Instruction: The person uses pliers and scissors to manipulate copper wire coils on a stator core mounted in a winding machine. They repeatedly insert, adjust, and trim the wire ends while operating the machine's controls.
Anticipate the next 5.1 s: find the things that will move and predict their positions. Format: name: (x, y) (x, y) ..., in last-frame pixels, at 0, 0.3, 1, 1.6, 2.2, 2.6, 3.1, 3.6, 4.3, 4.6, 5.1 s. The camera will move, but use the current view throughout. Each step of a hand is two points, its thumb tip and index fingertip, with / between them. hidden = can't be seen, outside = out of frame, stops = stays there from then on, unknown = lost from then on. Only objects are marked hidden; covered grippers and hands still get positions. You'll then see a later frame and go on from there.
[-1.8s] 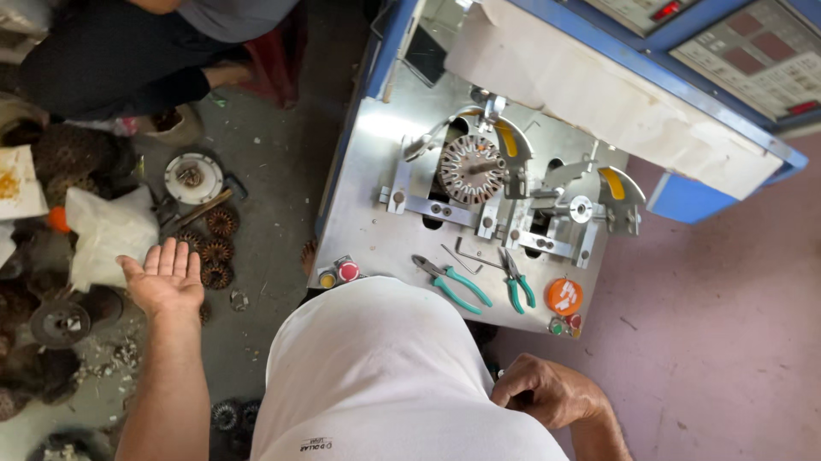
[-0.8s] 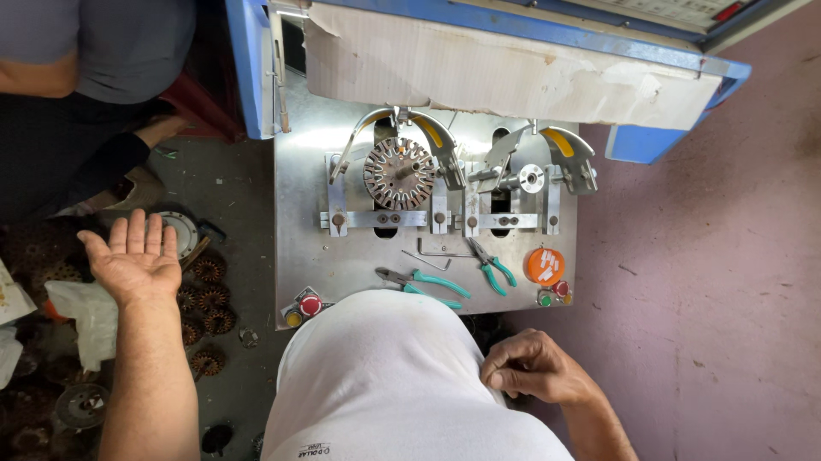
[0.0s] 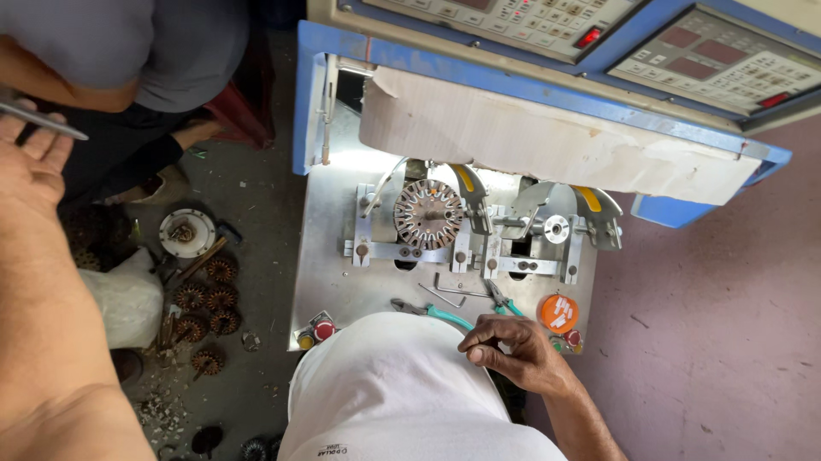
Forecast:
blue-handled scissors: (32, 117) (172, 178) (463, 307) (487, 281) (470, 248) (467, 244) (464, 247) (459, 248) (486, 288) (488, 313) (464, 293)
left hand: (1, 122)/(0, 128) (55, 172)/(65, 172) (427, 274)/(404, 285) (435, 201)/(433, 197) (435, 193)/(428, 192) (434, 194)/(428, 193) (436, 192)/(429, 195) (436, 194)/(424, 200) (431, 198)/(419, 201) (436, 196)/(425, 195) (432, 188)/(434, 189)
right hand: (471, 354)/(466, 349) (463, 339)/(457, 335) (486, 333)/(464, 305) (502, 329)/(467, 285) (491, 280)/(453, 247) (474, 277)/(451, 240) (461, 281)/(454, 244) (454, 282)/(450, 243) (484, 339)/(478, 286) (483, 358)/(484, 302) (472, 328)/(470, 287)

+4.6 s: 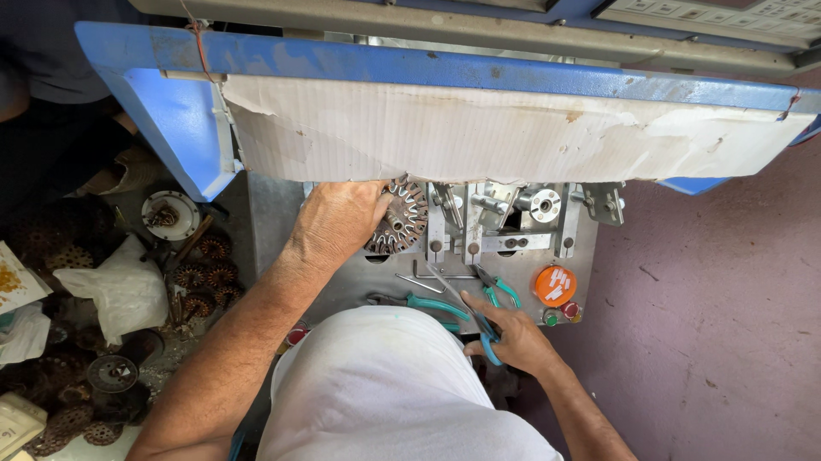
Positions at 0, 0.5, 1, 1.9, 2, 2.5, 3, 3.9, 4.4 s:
blue-handled scissors: (467, 310) (443, 284) (441, 284) (445, 301) stops
small copper wire bundle: hidden hidden hidden (379, 192) (376, 196) (361, 266) (372, 313) (377, 361) (406, 384)
left hand: (389, 196)/(377, 194) (382, 188)/(385, 188) (377, 191)/(379, 197) (366, 202)/(363, 197) (362, 206)/(357, 203) (348, 268)/(344, 265) (364, 315)/(371, 313) (372, 359)/(376, 359) (383, 396)/(393, 380)
right hand: (463, 357)/(465, 292) (456, 316)/(452, 274) (452, 320)/(445, 271) (387, 203)/(401, 190) (388, 202)/(398, 188) (419, 299)/(409, 285) (388, 331)/(376, 317) (393, 378)/(389, 364) (408, 399)/(406, 378)

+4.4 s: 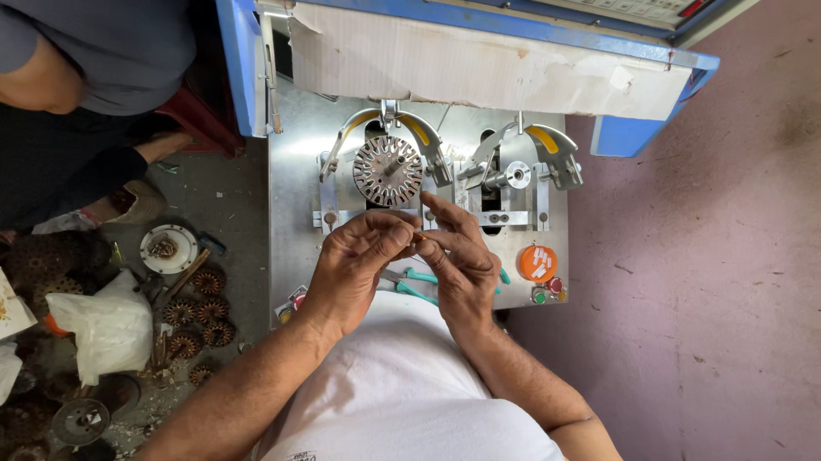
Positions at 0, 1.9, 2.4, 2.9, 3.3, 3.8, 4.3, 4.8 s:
left hand: (399, 237)/(406, 234) (453, 236)/(463, 225) (372, 220)/(368, 187) (365, 196)/(364, 185) (369, 183)/(366, 174) (357, 194)/(354, 184) (356, 198)/(354, 191) (342, 159)/(365, 152)
right hand: (419, 253)/(416, 238) (495, 203)/(493, 229) unknown

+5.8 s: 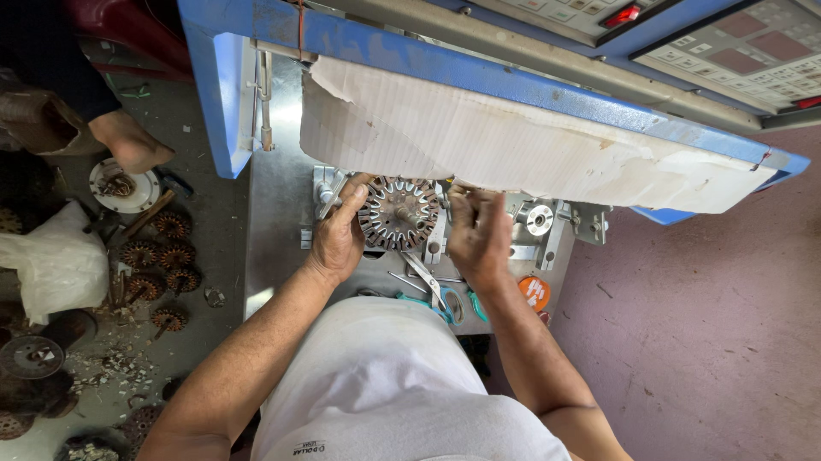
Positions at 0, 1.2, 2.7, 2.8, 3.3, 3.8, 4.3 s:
left hand: (360, 190)/(378, 177) (361, 191)/(379, 172) (374, 186)/(392, 174) (374, 185)/(391, 179) (351, 187)/(378, 166) (351, 237)/(354, 230) (370, 299)/(373, 290)
right hand: (456, 196)/(469, 187) (412, 177)/(422, 182) (414, 190)/(421, 198) (412, 193)/(419, 192) (428, 199)/(438, 185) (428, 160)/(444, 179) (441, 239)/(447, 227)

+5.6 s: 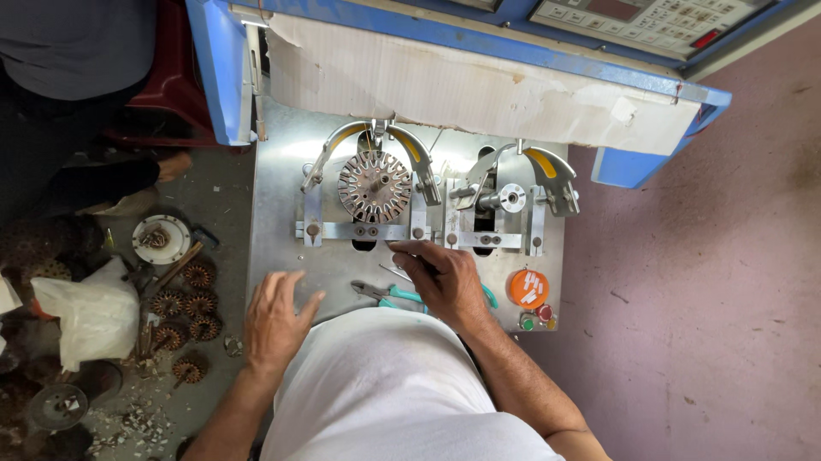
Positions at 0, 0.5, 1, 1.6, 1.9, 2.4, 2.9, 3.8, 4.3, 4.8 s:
left hand: (325, 296)/(300, 272) (396, 229)/(344, 166) (395, 226)/(343, 168) (393, 229)/(345, 171) (392, 228)/(345, 170) (350, 251)/(316, 218) (301, 327)/(257, 290) (300, 337)/(274, 305) (300, 336)/(283, 297) (295, 321)/(273, 297)
right hand: (399, 258)/(396, 248) (431, 332)/(413, 333) (423, 334)/(407, 327) (421, 319)/(405, 320) (419, 325)/(405, 318) (422, 325)/(409, 313) stops

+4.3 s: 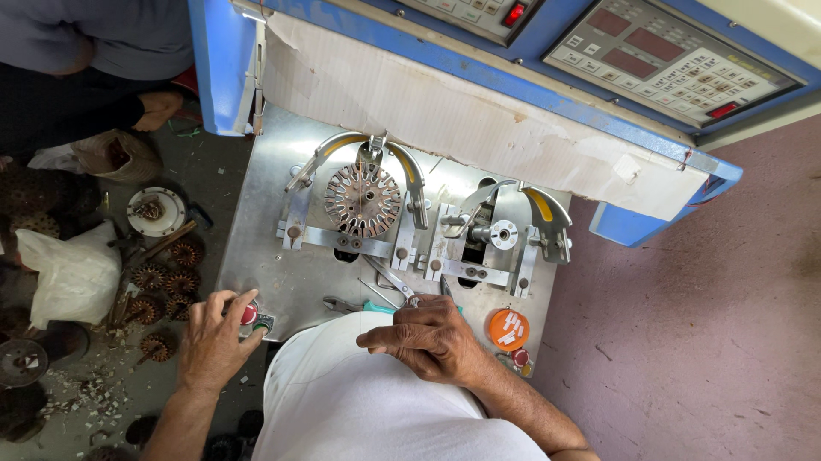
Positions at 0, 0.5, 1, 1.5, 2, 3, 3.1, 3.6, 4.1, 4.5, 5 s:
left hand: (262, 338)/(253, 295) (259, 322)/(243, 293) (252, 314)/(242, 294) (254, 313)/(242, 293) (344, 249)/(362, 237) (340, 253)/(345, 259) (342, 267)/(346, 270) (331, 296)/(330, 296) (298, 282)/(297, 283) (300, 287)/(300, 288) (314, 297)/(313, 296)
right hand: (376, 355)/(364, 338) (373, 354)/(363, 340) (371, 355)/(358, 340) (365, 352)/(354, 337) (382, 307)/(375, 294) (380, 239)/(375, 238) (380, 218)/(375, 216) (375, 204)/(368, 202) (367, 209)/(367, 205) (367, 213)/(366, 208) (368, 218)/(365, 211)

